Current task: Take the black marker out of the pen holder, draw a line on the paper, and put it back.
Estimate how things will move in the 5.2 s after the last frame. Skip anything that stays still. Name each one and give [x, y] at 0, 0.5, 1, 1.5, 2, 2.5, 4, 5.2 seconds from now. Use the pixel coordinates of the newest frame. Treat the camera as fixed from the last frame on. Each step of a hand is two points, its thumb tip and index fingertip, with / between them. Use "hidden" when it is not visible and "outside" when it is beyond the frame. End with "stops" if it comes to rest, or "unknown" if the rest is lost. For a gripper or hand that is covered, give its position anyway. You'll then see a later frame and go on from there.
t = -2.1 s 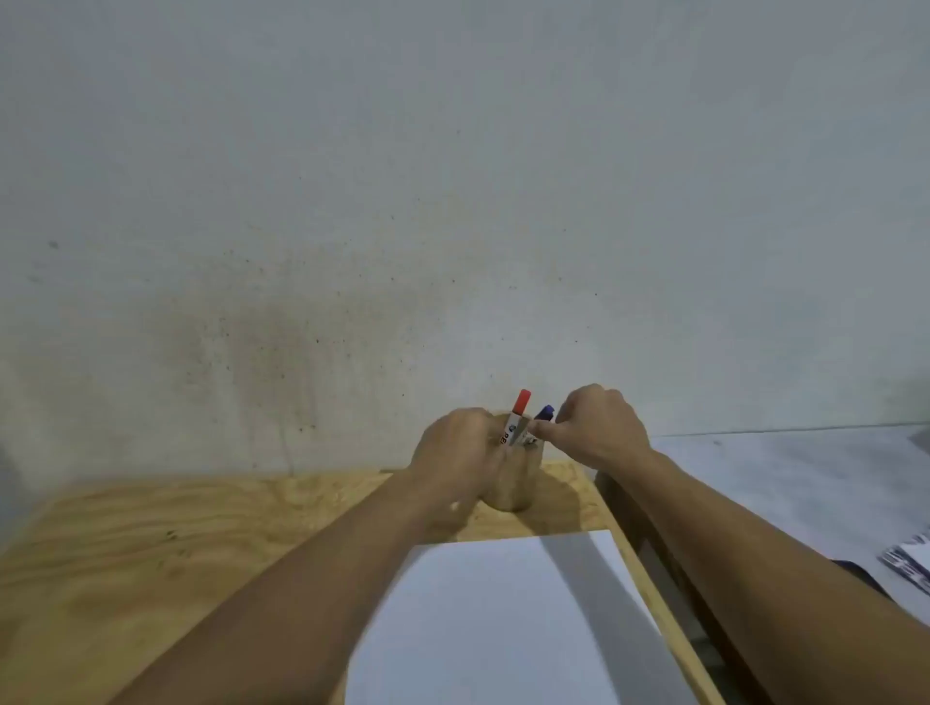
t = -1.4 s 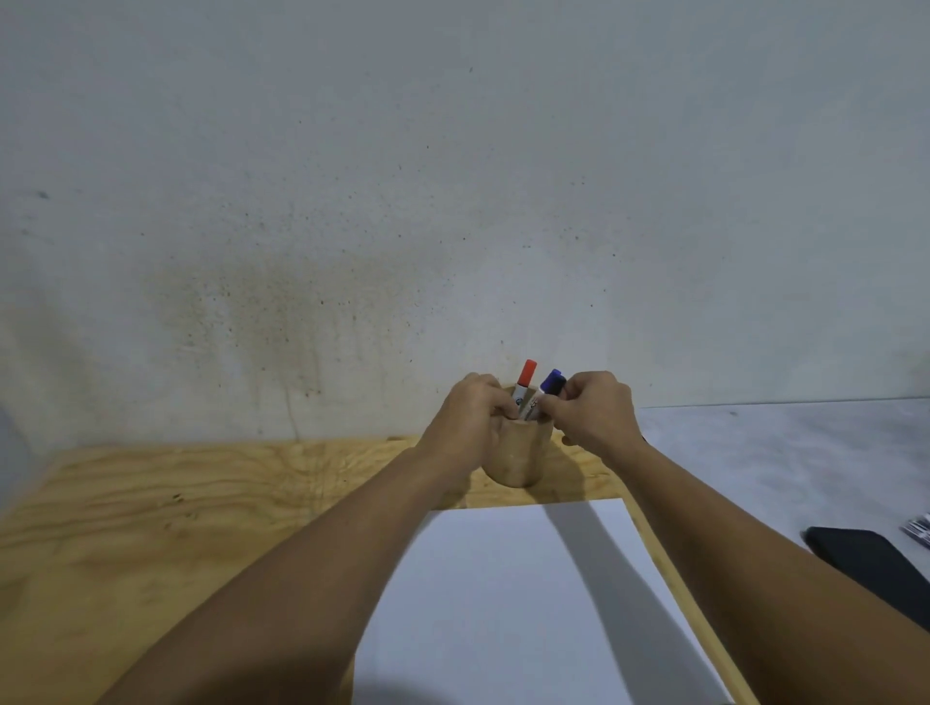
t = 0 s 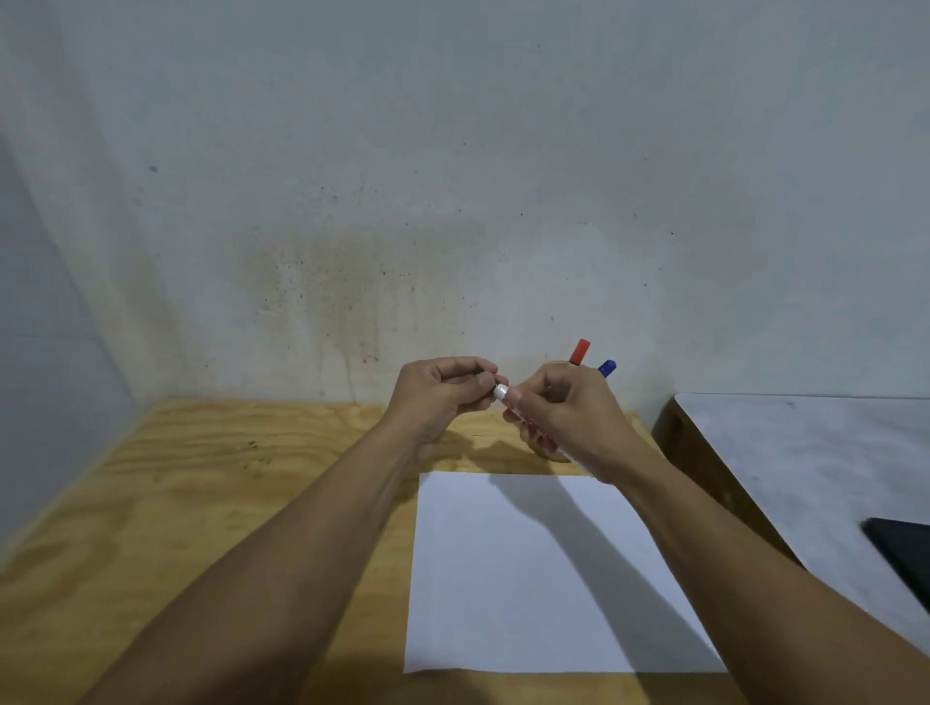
black marker: [543, 430] [533, 446] [518, 413] [468, 428] [461, 438] [461, 438] [484, 427] [525, 390]
black marker cap: [490, 385] [409, 436] [404, 445] [404, 445] [404, 445] [404, 445] [399, 429] [472, 415]
left hand: [491, 381]/[496, 376] [423, 447]/[420, 434] [414, 450]/[399, 426] [433, 509]/[421, 479] [428, 509]/[419, 482] [428, 509]/[419, 482] [411, 437]/[413, 431] [468, 425]/[462, 418]
right hand: [505, 391]/[515, 409] [527, 431]/[498, 409] [486, 423]/[481, 441] [430, 454]/[440, 454] [429, 462]/[435, 462] [428, 464]/[433, 464] [454, 432]/[461, 431] [498, 391]/[493, 401]

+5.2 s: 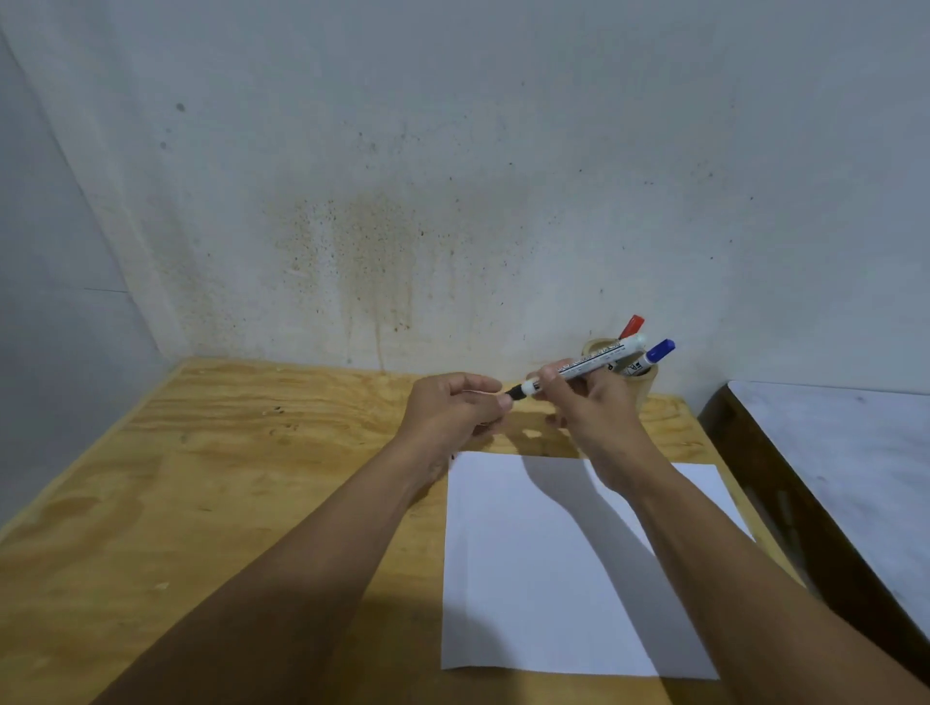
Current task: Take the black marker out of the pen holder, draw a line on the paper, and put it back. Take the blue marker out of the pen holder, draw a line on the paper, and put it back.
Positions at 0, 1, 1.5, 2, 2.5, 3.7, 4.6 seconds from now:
black marker: [578, 368] [656, 354] [633, 361] stops
blue marker: [648, 359] [680, 307] [701, 275] [626, 337] [577, 366] [516, 421] [513, 431]
black marker cap: [514, 392] [664, 343] [637, 353] stops
blue marker cap: [661, 350] [711, 270] [743, 220] [567, 285] [497, 298] [416, 421] [416, 421]
left hand: [508, 403]/[501, 395] [610, 375]/[600, 351] [603, 378]/[604, 352] [554, 294]/[566, 271] [493, 296]/[501, 286] [464, 480]/[451, 460] [464, 480]/[452, 458]
right hand: [543, 368]/[536, 378] [641, 371]/[641, 342] [736, 232]/[720, 216] [596, 318]/[588, 306] [548, 344]/[557, 344] [469, 450]/[473, 432] [469, 457]/[475, 451]

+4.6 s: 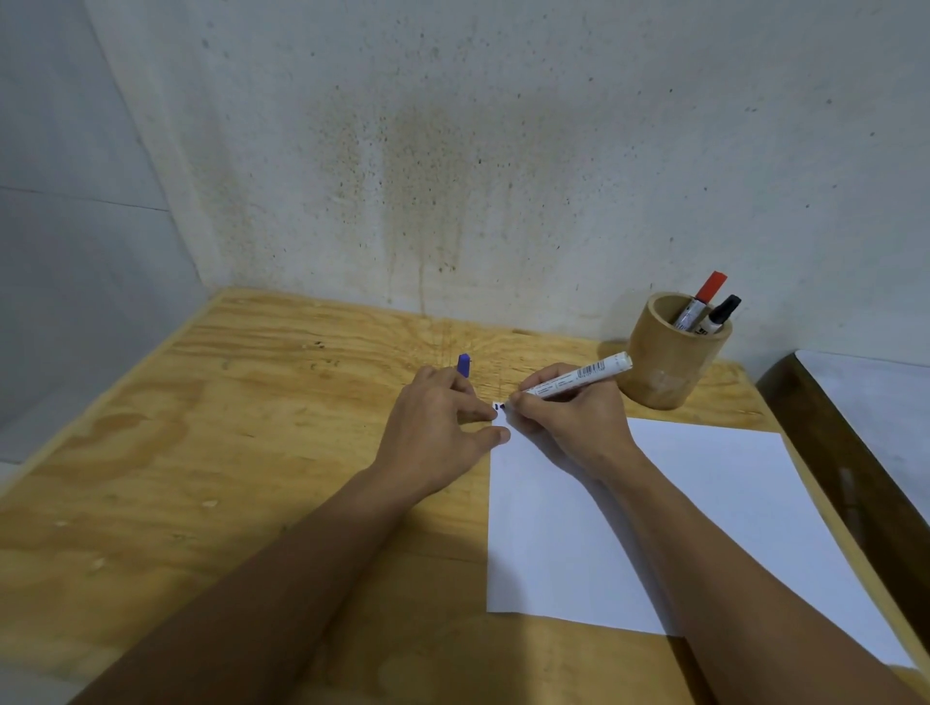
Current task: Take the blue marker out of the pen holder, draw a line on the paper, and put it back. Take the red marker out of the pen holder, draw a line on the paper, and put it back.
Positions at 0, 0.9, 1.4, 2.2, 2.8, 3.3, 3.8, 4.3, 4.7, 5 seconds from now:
blue marker: [570, 381] [615, 333] [651, 303] [759, 264] [698, 297] stops
red marker: [699, 302] [699, 302] [699, 302] [699, 302] [715, 301] [727, 269] [749, 262] [661, 312] [629, 317] [584, 337]
blue marker cap: [464, 365] [487, 350] [565, 322] [655, 297] [712, 280] stops
red marker cap: [711, 286] [711, 286] [711, 286] [711, 286] [724, 287] [757, 221] [679, 216] [534, 305] [453, 359] [445, 362]
left hand: [512, 427]/[498, 405] [485, 349]/[486, 343] [553, 325]/[558, 322] [646, 329]/[656, 298] [632, 336]/[667, 301] [642, 344]/[683, 297] [655, 261]/[649, 219] [530, 299]/[530, 310] [448, 366]/[458, 353] [459, 375]/[434, 323]
right hand: [517, 405]/[523, 399] [574, 332]/[580, 326] [603, 304]/[610, 308] [768, 235]/[783, 237] [731, 265]/[728, 278] [735, 249]/[742, 240] [711, 243]/[693, 244] [637, 301]/[632, 298] [588, 344]/[572, 314] [547, 347]/[539, 369]

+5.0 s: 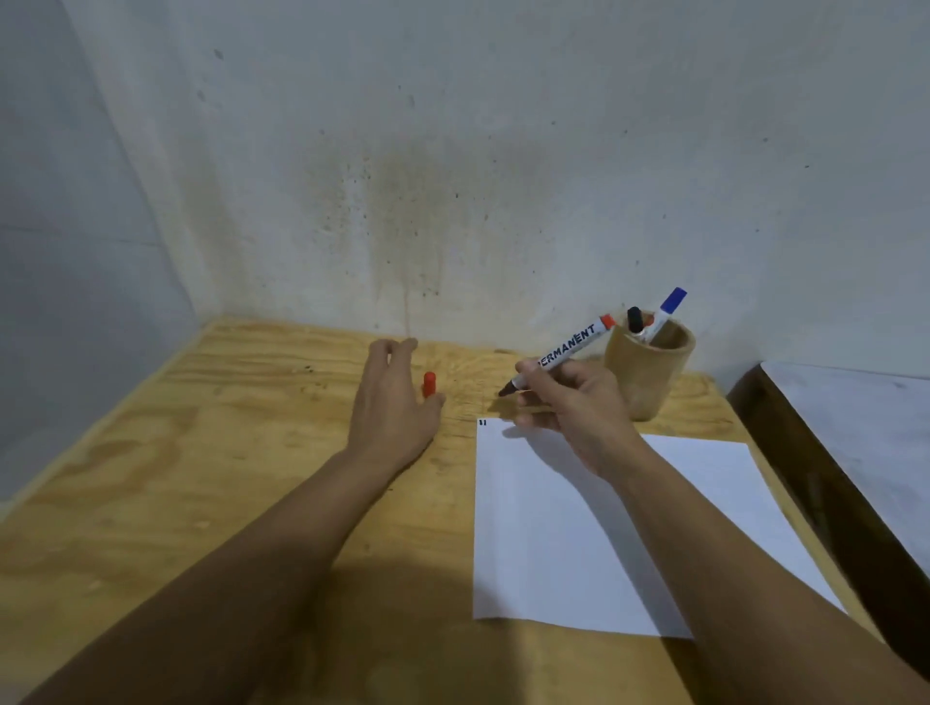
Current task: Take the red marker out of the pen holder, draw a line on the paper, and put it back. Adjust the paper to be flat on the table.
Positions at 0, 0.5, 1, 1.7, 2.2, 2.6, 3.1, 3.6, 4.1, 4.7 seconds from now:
red marker: [558, 355] [549, 394] [545, 395] [553, 392] [590, 352] [611, 344] [711, 325] [749, 271] [698, 316] [687, 325]
red marker cap: [429, 384] [429, 384] [429, 384] [429, 384] [468, 372] [528, 358] [622, 350] [680, 314] [728, 284] [701, 304]
left hand: [443, 394]/[418, 345] [490, 451]/[484, 439] [489, 449]/[482, 435] [486, 441]/[476, 427] [464, 372]/[465, 363] [522, 357]/[525, 355] [614, 351]/[612, 353] [625, 356]/[611, 305] [598, 369]/[625, 312] [589, 372]/[624, 316]
right hand: [524, 365]/[518, 386] [507, 412]/[509, 409] [504, 413]/[510, 413] [508, 409]/[512, 409] [547, 353]/[553, 351] [567, 344]/[574, 347] [656, 322]/[633, 342] [769, 261]/[756, 287] [702, 291]/[698, 276] [685, 305]/[697, 298]

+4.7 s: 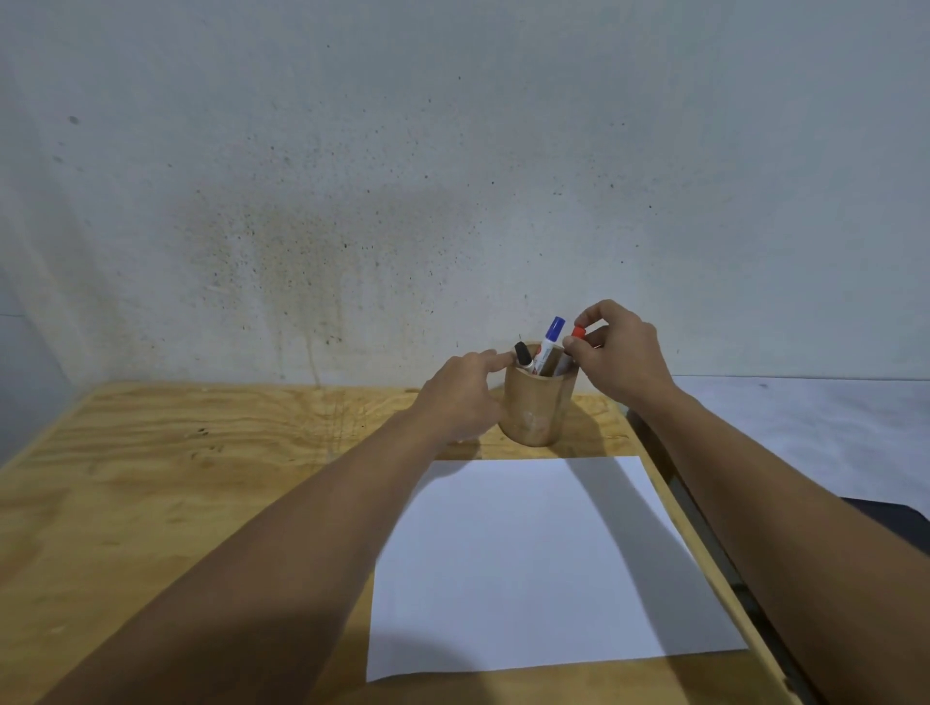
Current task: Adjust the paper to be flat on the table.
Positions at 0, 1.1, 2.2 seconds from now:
left hand: [485, 406]/[514, 349] [410, 512]/[383, 455] [419, 589]/[368, 500]
right hand: [566, 334]/[575, 327] [449, 488]/[448, 475] [537, 533]/[536, 509]

